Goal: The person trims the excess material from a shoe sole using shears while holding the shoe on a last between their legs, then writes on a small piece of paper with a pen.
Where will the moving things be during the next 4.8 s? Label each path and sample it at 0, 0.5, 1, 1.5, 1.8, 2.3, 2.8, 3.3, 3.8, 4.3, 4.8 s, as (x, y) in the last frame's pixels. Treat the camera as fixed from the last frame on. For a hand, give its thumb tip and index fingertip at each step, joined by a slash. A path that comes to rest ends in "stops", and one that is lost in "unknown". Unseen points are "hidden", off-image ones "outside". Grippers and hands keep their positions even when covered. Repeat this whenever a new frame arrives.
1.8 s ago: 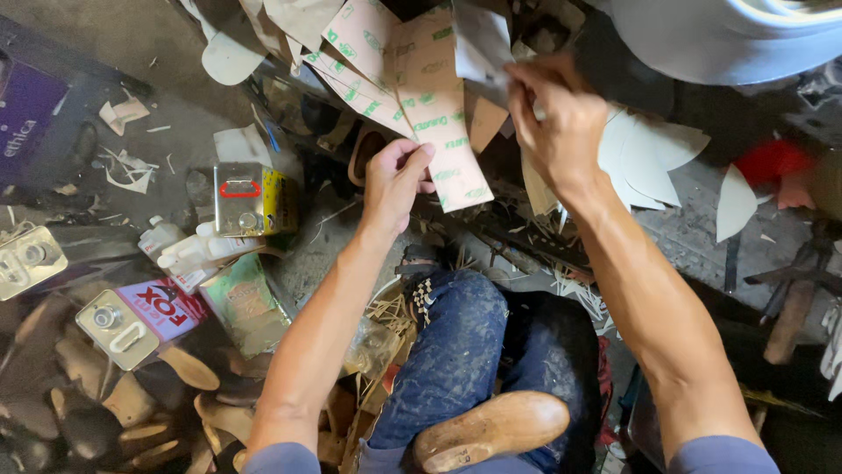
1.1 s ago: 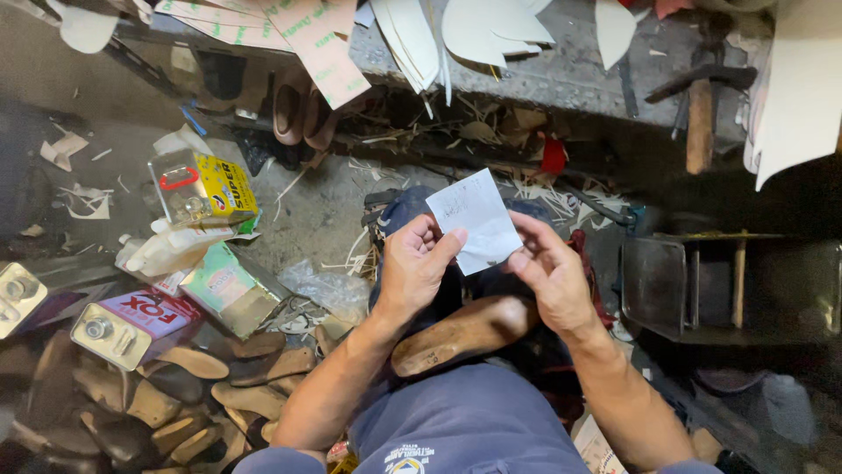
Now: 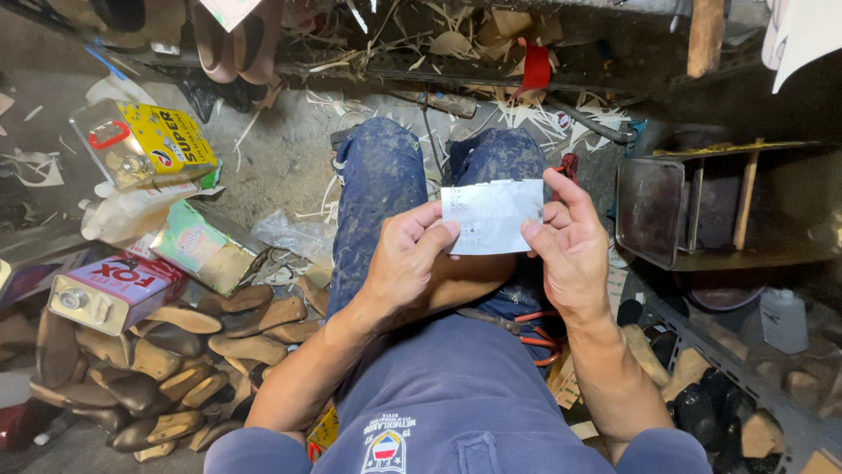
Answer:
small white paper slip: (492, 217) (492, 228) (477, 207) (424, 197) (428, 203) (445, 198) (453, 191) (470, 180) (532, 190) (514, 198) (505, 204)
clear ballpoint pen: hidden hidden hidden hidden hidden hidden hidden hidden (684, 199) (630, 219) (543, 202)
left hand: (458, 227)/(475, 214) (446, 223)/(468, 192) (469, 206)/(466, 196) (413, 202)/(409, 193) (416, 205)/(407, 212) (437, 201)/(432, 194) (444, 193)/(442, 187) (464, 181)/(459, 174) (524, 196)/(518, 186) (504, 208)/(488, 189) (490, 198)/(482, 201)
right hand: (529, 224)/(551, 176) (530, 229)/(556, 174) (572, 177)/(580, 144) (611, 268)/(606, 253) (538, 252)/(533, 244) (559, 257)/(552, 249) (557, 237)/(553, 236) (566, 237)/(566, 233) (718, 203)/(706, 187) (664, 211)/(660, 209) (545, 192)/(545, 187)

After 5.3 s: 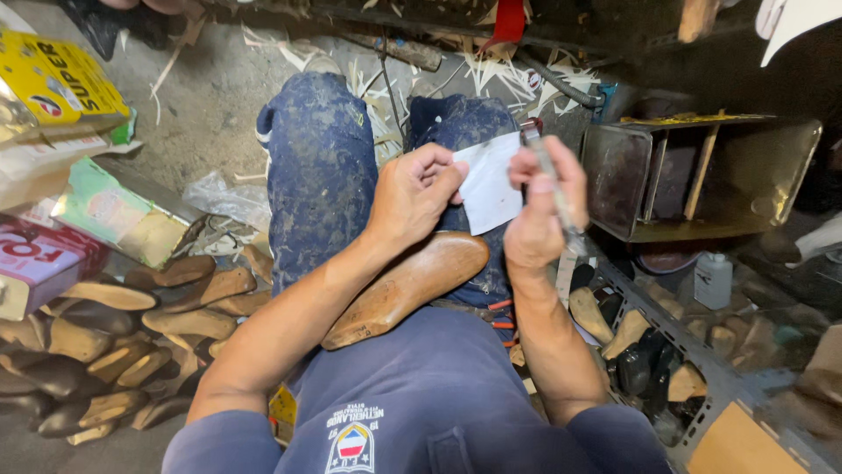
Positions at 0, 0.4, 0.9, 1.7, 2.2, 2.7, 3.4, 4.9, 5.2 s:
small white paper slip: (488, 182) (480, 184) (492, 179) (495, 162) (491, 178) (495, 166) (504, 177) (511, 159) (509, 156)
clear ballpoint pen: (553, 186) (532, 180) (539, 211) (515, 208) (538, 216) (561, 216) (615, 189) (522, 202) (519, 198)
left hand: (464, 167)/(467, 168) (459, 166)/(463, 169) (462, 173)/(465, 167) (470, 178)/(467, 139) (467, 174)/(467, 139) (457, 155)/(454, 154) (460, 165)/(461, 161) stops
right hand: (546, 174)/(550, 143) (515, 159)/(513, 142) (507, 172)/(510, 173) (483, 169)/(489, 169) (507, 177)/(515, 176) (532, 174)/(558, 151) (600, 132)/(614, 109) (488, 167)/(497, 166) (485, 164)/(492, 164)

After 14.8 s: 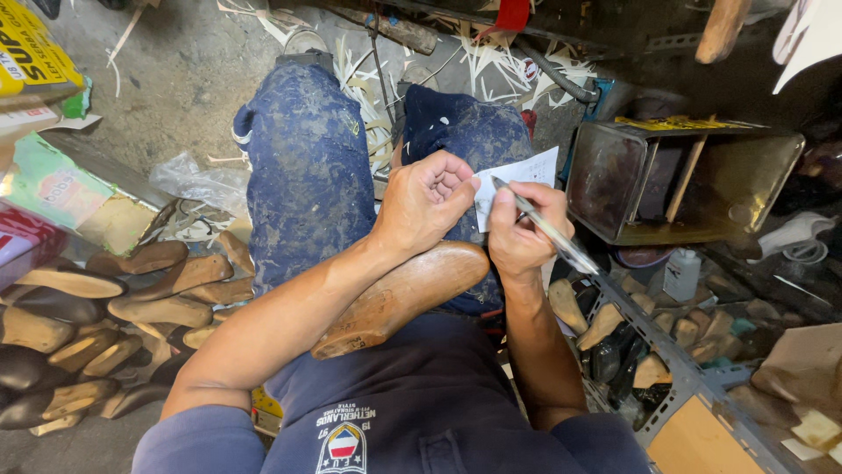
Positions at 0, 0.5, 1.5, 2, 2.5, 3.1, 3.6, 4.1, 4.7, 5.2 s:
small white paper slip: (516, 178) (516, 178) (515, 178) (517, 181) (522, 192) (615, 107) outside hidden hidden hidden
clear ballpoint pen: (545, 225) (549, 222) (550, 220) (559, 232) (610, 236) (694, 179) outside (830, 117) (553, 224) hidden
wooden shoe last with white sole: (403, 295) (403, 295) (403, 295) (403, 295) (403, 295) (403, 295) (403, 295) (403, 295) (439, 286) (399, 251)
left hand: (475, 184)/(472, 183) (474, 185)/(471, 185) (474, 185)/(472, 184) (473, 186)/(470, 185) (469, 187)/(473, 182) (450, 174)/(453, 163) (453, 166)/(456, 162) (445, 167)/(447, 158) (477, 356)/(469, 256) (373, 322)/(414, 290)
right hand: (508, 189)/(516, 190) (513, 185)/(522, 185) (514, 182)/(523, 182) (520, 190)/(533, 190) (601, 189)/(608, 171) (670, 113)/(710, 90) outside (769, 93)/(712, 145) (552, 226)/(554, 230) (517, 357)/(527, 339)

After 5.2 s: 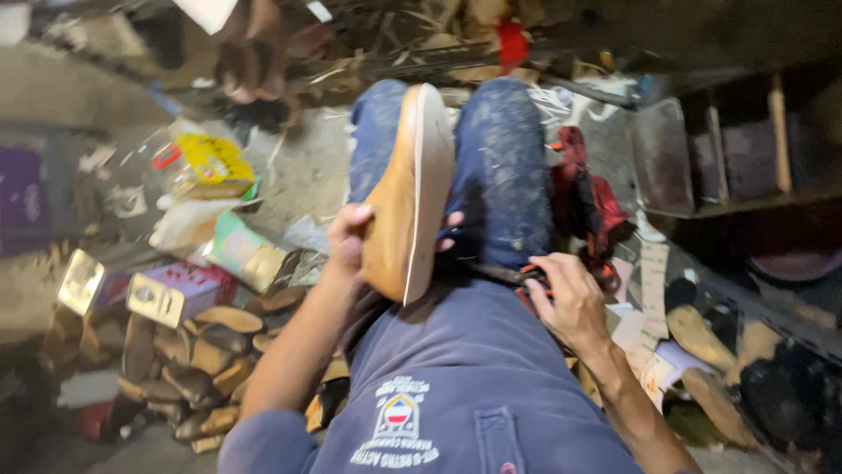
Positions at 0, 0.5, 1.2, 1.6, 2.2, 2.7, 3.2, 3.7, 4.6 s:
wooden shoe last with white sole: (405, 198) (385, 234) (364, 205) (360, 192) (352, 181) (312, 190) (317, 203) stops
red-handled shears: (524, 279) (537, 298) (559, 315) (497, 220) (482, 219) (417, 229) (405, 228) (423, 224) (413, 239)
left hand: (365, 218)/(402, 202) (324, 238)/(374, 223) (301, 218)/(362, 199) (305, 204)/(362, 175) (286, 198)/(345, 157) (257, 196)/(304, 166) (250, 209)/(310, 176) (253, 208)/(304, 179) (263, 211)/(309, 180)
right hand: (530, 285)/(532, 260) (537, 331)/(549, 296) (539, 360)/(547, 334) (457, 238)/(463, 252) (445, 240)/(455, 250) (384, 242)/(403, 224) (370, 243)/(397, 226) (399, 234)/(414, 236) (379, 247)/(404, 239)

